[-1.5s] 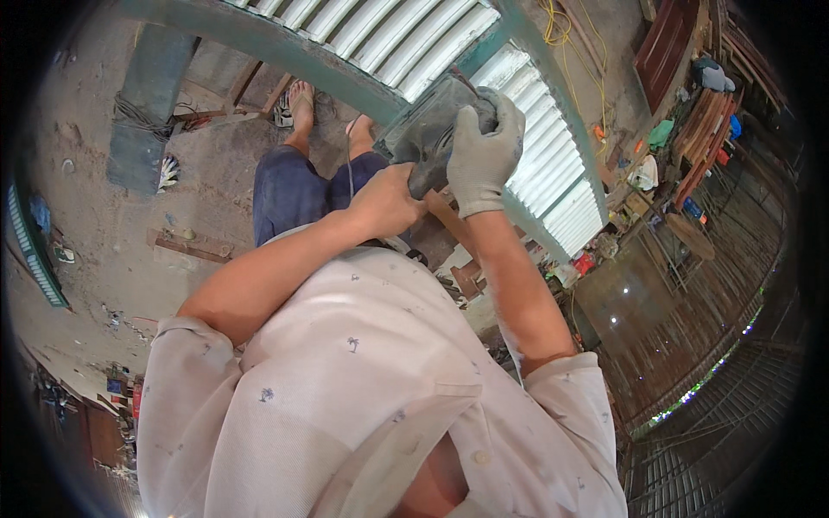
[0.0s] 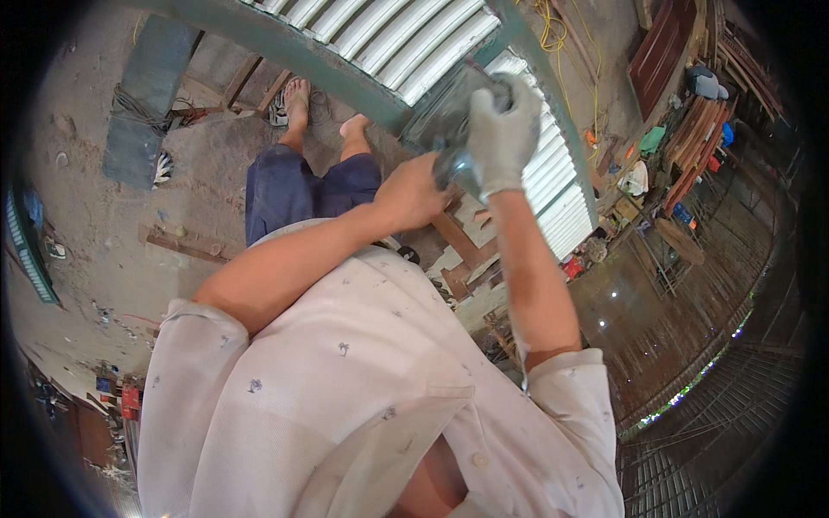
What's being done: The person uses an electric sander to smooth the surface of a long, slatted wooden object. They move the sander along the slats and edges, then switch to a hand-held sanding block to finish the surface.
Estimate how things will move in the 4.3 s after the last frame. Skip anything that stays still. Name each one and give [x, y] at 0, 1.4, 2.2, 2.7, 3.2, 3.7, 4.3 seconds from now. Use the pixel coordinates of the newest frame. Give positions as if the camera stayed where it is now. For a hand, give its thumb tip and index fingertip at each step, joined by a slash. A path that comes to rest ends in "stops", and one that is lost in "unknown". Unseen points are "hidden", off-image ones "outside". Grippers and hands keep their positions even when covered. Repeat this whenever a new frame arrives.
grey-blue electric sander: [456, 119] [457, 110] [500, 93] [462, 118] [474, 100] [473, 103] [479, 98]
left hand: [449, 188]/[440, 167] [446, 186]/[443, 160] [391, 157]/[428, 118] [478, 182]/[466, 180] [487, 166]/[472, 159] [485, 164]/[472, 156] [491, 161]/[473, 152]
right hand: [486, 92]/[498, 80] [491, 73]/[504, 65] [530, 51]/[543, 36] [482, 94]/[497, 73] [494, 76]/[507, 57] [494, 78]/[507, 59] [501, 73]/[512, 57]

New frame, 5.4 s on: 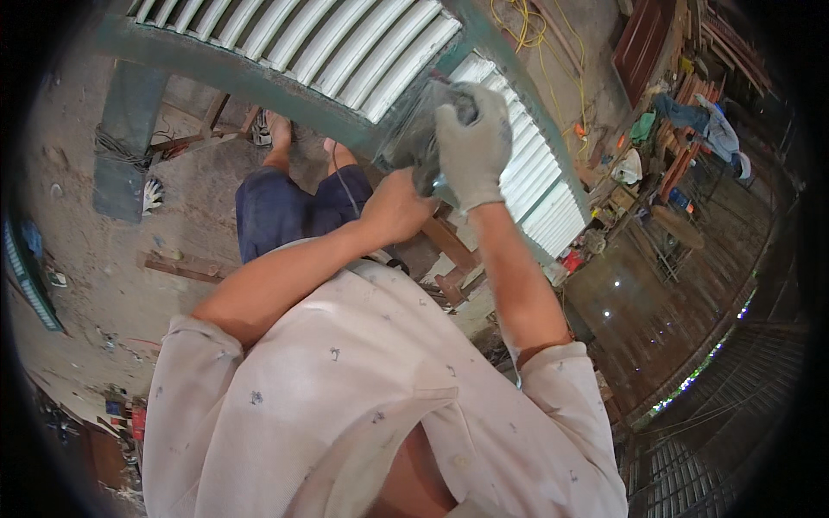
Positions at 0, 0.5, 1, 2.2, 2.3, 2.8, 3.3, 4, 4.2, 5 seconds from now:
grey-blue electric sander: [427, 129] [431, 119] [445, 103] [494, 43] [502, 30] [468, 79] [486, 68] [492, 166] [492, 178] [459, 102]
left hand: [435, 197]/[429, 185] [443, 185]/[434, 172] [453, 175]/[443, 164] [503, 106]/[489, 105] [514, 90]/[510, 90] [467, 149]/[455, 147] [493, 145]/[475, 127] [406, 93]/[435, 47] [399, 127]/[418, 77] [468, 172]/[459, 172]
right hand: [447, 107]/[461, 89] [453, 92]/[462, 73] [471, 76]/[480, 61] [520, 10]/[525, 6] outside [493, 50]/[498, 42] [507, 45]/[529, 24] [504, 163]/[527, 143] [498, 180]/[523, 159] [474, 76]/[489, 52]

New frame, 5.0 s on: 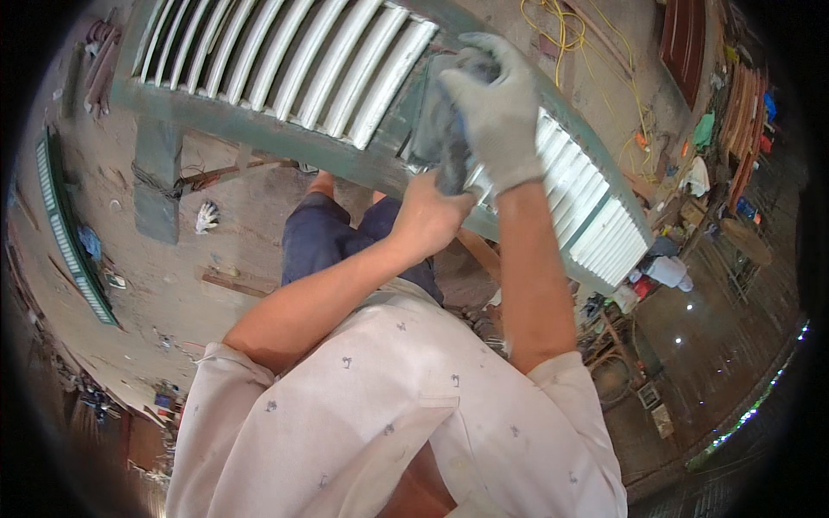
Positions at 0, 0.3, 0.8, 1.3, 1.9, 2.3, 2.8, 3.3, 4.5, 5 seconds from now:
grey-blue electric sander: [444, 114] [487, 64] [495, 64] [470, 78] [448, 99] [439, 111] [431, 117] [453, 89] [448, 120] [527, 149]
left hand: [473, 194]/[467, 195] [501, 147]/[497, 145] [502, 144]/[495, 142] [456, 169]/[463, 152] [444, 181]/[450, 177] [434, 191]/[444, 191] [422, 217]/[428, 203] [456, 183]/[459, 179] [451, 214]/[454, 201] [538, 228]/[499, 203]
right hand: [446, 79]/[464, 48] [489, 13]/outside [508, 12]/[518, 0] [483, 27]/[500, 18] [459, 36]/[484, 29] [453, 60]/[475, 45] [443, 80]/[458, 60] [460, 34]/[476, 24] [449, 85]/[468, 61] [557, 107]/[592, 83]

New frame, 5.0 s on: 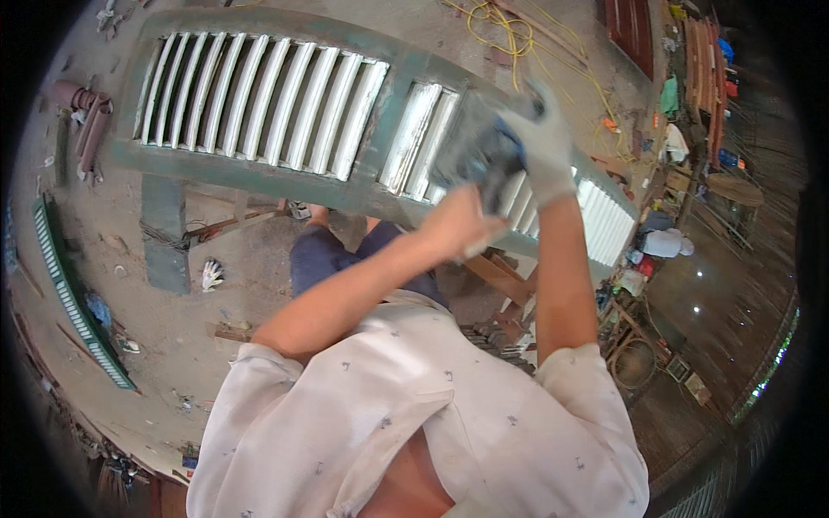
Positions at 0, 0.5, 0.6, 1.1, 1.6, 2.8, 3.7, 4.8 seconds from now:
grey-blue electric sander: [483, 153] [537, 201] [537, 201] [529, 217] [531, 273] [578, 226] [566, 258] [569, 248]
left hand: [508, 219]/[471, 207] [377, 185]/[367, 129] [374, 213]/[361, 157] [364, 231]/[372, 178] [343, 204]/[374, 169] [438, 137]/[418, 103] [436, 145]/[443, 104] [438, 149]/[449, 111]
right hand: [498, 110]/[528, 83] [552, 203]/[575, 172] [546, 195]/[572, 165] [543, 208]/[580, 207] [545, 278]/[579, 278] [579, 217]/[604, 203] [559, 261]/[593, 248] [563, 253]/[596, 241]

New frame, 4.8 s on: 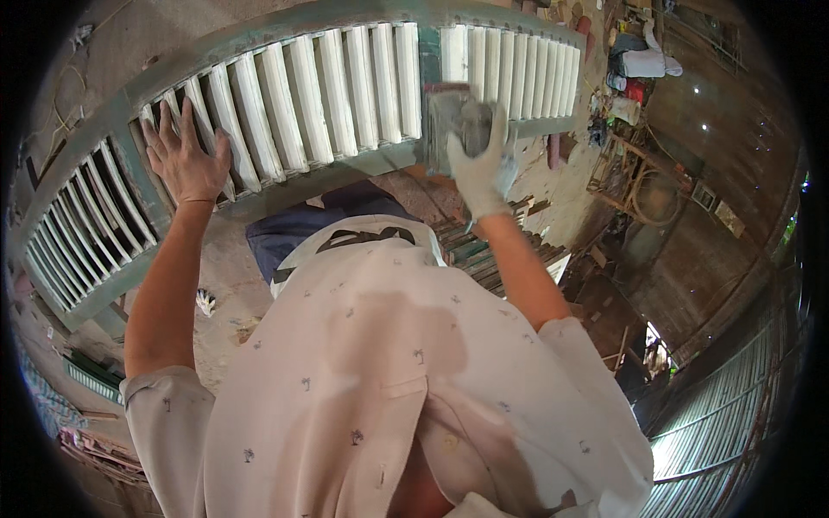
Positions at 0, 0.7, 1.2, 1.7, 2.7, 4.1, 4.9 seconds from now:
grey-blue electric sander: [460, 127] [458, 130] [457, 51] [456, 35] [447, 71] [456, 33] [455, 38]
left hand: [217, 129]/[189, 94] [219, 126]/[193, 90] [214, 128]/[187, 93] [211, 129]/[183, 101] [220, 142]/[184, 112] [212, 137]/[182, 103] [219, 137]/[187, 104]
right hand: [455, 137]/[499, 100] [454, 142]/[494, 106] [440, 56]/[482, 18] [431, 38]/[464, 4] [428, 82]/[472, 42] [446, 36]/outside [442, 37]/[481, 4]

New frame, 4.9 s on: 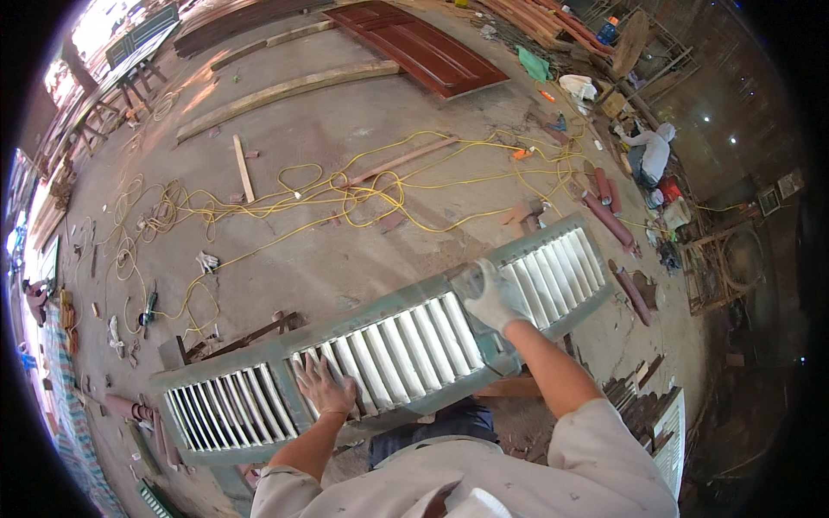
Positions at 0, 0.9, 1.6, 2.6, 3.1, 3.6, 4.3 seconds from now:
grey-blue electric sander: [477, 291] [476, 297] [482, 272] [505, 347] [503, 342] [501, 330] [498, 328]
left hand: [348, 382]/[322, 358] [341, 379]/[316, 355] [341, 379]/[320, 355] [344, 378]/[324, 355] [346, 377]/[324, 352] [344, 375]/[324, 352] [382, 359]/[358, 338]
right hand: [468, 295]/[481, 259] [470, 306]/[483, 271] [471, 274]/[481, 242] [504, 357]/[523, 318] [498, 352]/[521, 313] [498, 339]/[517, 299] [491, 342]/[511, 300]

